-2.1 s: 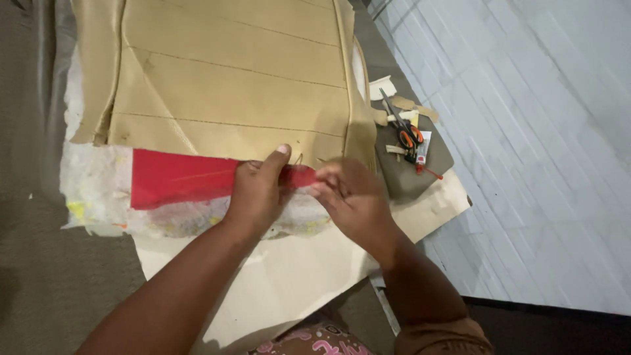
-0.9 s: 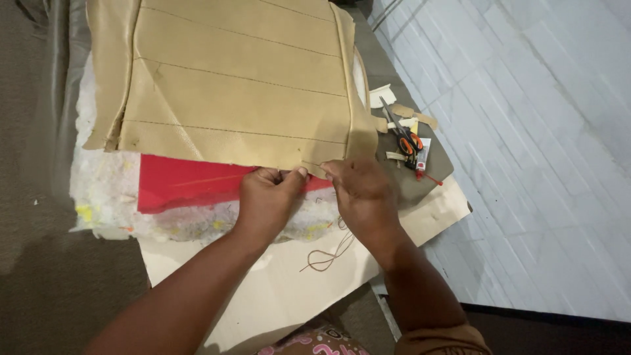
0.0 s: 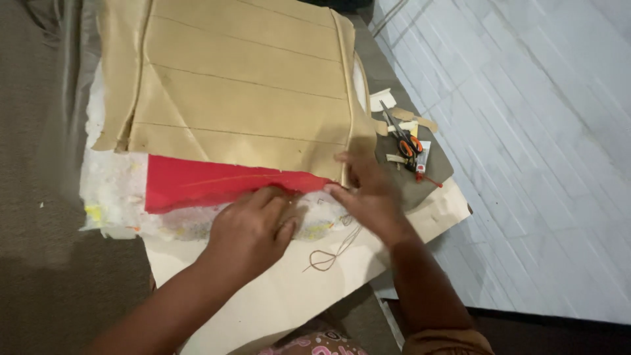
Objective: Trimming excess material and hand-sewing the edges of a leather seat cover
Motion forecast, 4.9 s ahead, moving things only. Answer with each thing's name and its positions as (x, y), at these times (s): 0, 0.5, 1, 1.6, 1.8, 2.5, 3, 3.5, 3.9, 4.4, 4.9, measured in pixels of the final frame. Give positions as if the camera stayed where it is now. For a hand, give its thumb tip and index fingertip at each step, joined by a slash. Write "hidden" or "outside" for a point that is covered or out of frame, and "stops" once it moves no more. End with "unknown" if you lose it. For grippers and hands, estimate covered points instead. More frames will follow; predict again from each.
tan leather seat cover with padding and red lining: (245, 83) (247, 86) (246, 80) (251, 95) (256, 95) (256, 103) (253, 95) (251, 91) (238, 83) (251, 93) (232, 106)
length of brown thread: (330, 255) (364, 228) (353, 238) (353, 238) (352, 238) (348, 238) (347, 238) (425, 200) hidden hidden hidden
left hand: (293, 222)/(292, 204) (288, 211)/(283, 203) (244, 188)/(252, 171) (265, 197)/(268, 184) (266, 196)/(265, 185) (257, 240)/(260, 217) (242, 197)/(239, 200) (239, 192)/(233, 198) (246, 196)/(244, 196) (151, 132)/(111, 113) (219, 198)/(177, 188)
right hand: (336, 186)/(343, 159) (398, 130)/(402, 122) (301, 185)/(304, 156) (333, 167)/(338, 148) (273, 163)/(251, 132) (270, 208)/(262, 154) (348, 212)/(359, 210) (443, 171)/(443, 165) (421, 130)/(429, 121) (371, 143)/(358, 138) (359, 105)/(354, 90)

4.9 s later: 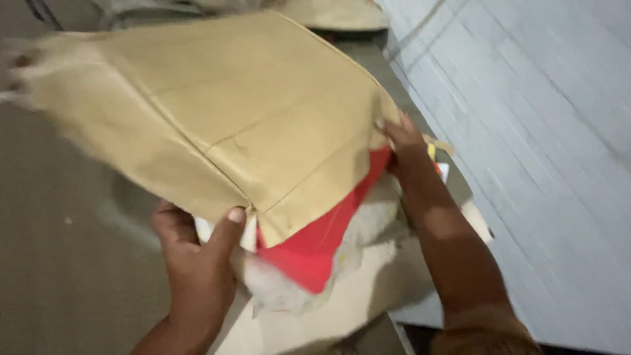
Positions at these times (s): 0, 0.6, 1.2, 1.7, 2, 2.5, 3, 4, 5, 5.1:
tan leather seat cover with padding and red lining: (251, 123) (235, 145) (235, 130) (230, 126) (223, 116) (220, 131) (220, 131) stops
left hand: (237, 216)/(195, 203) (307, 238)/(332, 261) (378, 294)/(380, 268) (295, 182)/(296, 163) (285, 173)/(295, 165) (277, 209)/(290, 164) (233, 262)/(242, 197) (230, 223)/(250, 204) (239, 206)/(243, 207) (237, 207)/(233, 217)
right hand: (374, 122)/(369, 107) (362, 121)/(357, 114) (322, 203)/(328, 141) (295, 263)/(303, 227) (290, 256)/(289, 230) (300, 219)/(299, 217) (299, 232)/(300, 211) (297, 211)/(305, 226) (318, 196)/(310, 197) (317, 193)/(309, 196)

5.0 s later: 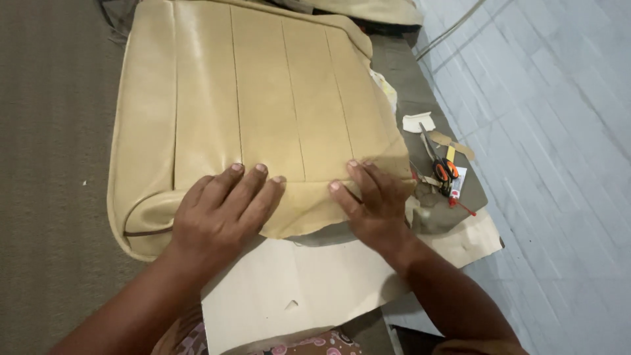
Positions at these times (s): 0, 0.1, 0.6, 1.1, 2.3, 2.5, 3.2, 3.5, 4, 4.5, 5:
left hand: (270, 187)/(275, 187) (269, 187)/(265, 196) (275, 220)/(264, 218) (279, 222)/(256, 214) (325, 188)/(342, 157) (323, 207)/(342, 156) (315, 194)/(341, 159) (345, 207)/(340, 157) (337, 203)/(341, 158) (325, 205)/(341, 153) (326, 196)/(342, 154)
right hand: (342, 189)/(335, 188) (341, 186)/(334, 187) (327, 194)/(336, 201) (332, 189)/(340, 198) (342, 191)/(331, 185) (359, 204)/(359, 186) (371, 186)/(372, 184) (359, 193)/(363, 174) (371, 178)/(373, 180) (354, 180)/(349, 181) (366, 182)/(365, 181)

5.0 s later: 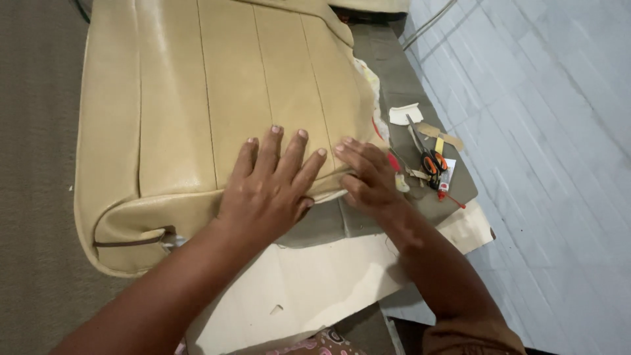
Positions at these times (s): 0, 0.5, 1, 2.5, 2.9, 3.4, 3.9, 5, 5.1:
tan leather seat cover with padding and red lining: (237, 106) (240, 105) (240, 102) (204, 129) (216, 120) (293, 109) (284, 130) (261, 103) (263, 95)
left hand: (309, 196)/(322, 152) (308, 166)/(321, 153) (216, 201)/(239, 128) (218, 215)/(193, 193) (188, 200)/(171, 165) (171, 65)/(176, 30) unknown
right hand: (348, 180)/(347, 180) (363, 205)/(371, 186) (330, 187)/(337, 141) (373, 92)/(383, 75) (357, 116)/(357, 107) (335, 263)/(352, 238) (293, 299)/(284, 265) (346, 235)/(346, 224) (345, 226)/(336, 223)

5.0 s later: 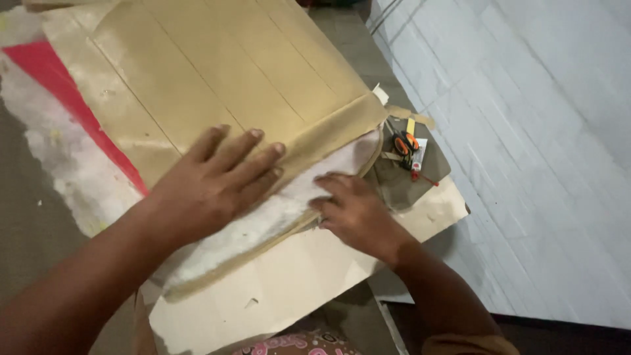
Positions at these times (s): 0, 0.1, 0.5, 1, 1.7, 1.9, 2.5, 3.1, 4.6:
tan leather seat cover with padding and red lining: (212, 84) (213, 75) (210, 86) (209, 78) (212, 77) (214, 74) (205, 66) (206, 71) (210, 67)
left hand: (244, 184)/(282, 165) (231, 184)/(273, 158) (240, 179)/(239, 182) (239, 207)/(232, 184) (192, 193)/(179, 184) (212, 173)/(169, 135) (262, 148)/(253, 127) (259, 151)/(250, 132) (247, 139)/(232, 134)
right hand: (315, 215)/(314, 203) (314, 206)/(304, 203) (298, 226)/(290, 205) (280, 174)/(283, 170) (270, 145)/(266, 139) (262, 139)/(262, 131) (325, 153)/(334, 138) (331, 155)/(342, 148) (301, 133)/(306, 132)

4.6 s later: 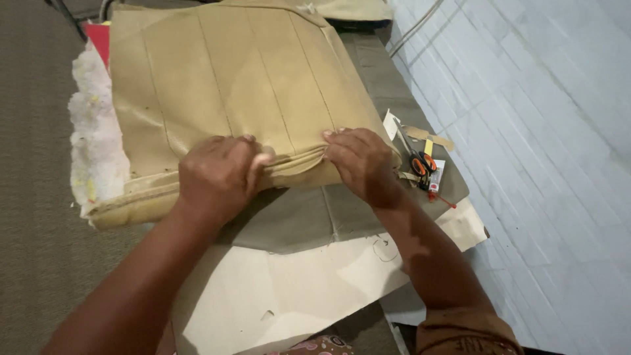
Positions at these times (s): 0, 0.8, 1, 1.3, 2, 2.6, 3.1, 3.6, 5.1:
tan leather seat cover with padding and red lining: (242, 94) (238, 100) (233, 103) (247, 112) (254, 118) (253, 126) (251, 123) (248, 121) (260, 120)
left hand: (272, 161)/(258, 156) (244, 184)/(238, 175) (281, 181)/(275, 179) (370, 169)/(369, 171) (311, 213)/(329, 174) (308, 231)/(321, 193) (314, 234)/(301, 206) (304, 192)/(302, 193) (217, 278)/(246, 228)
right hand: (322, 155)/(327, 154) (307, 163)/(299, 147) (334, 136)/(322, 134) (354, 111)/(353, 100) (346, 179)/(349, 135) (312, 277)/(323, 257) (311, 205)/(322, 199) (318, 182)/(321, 180) (313, 216)/(316, 191)

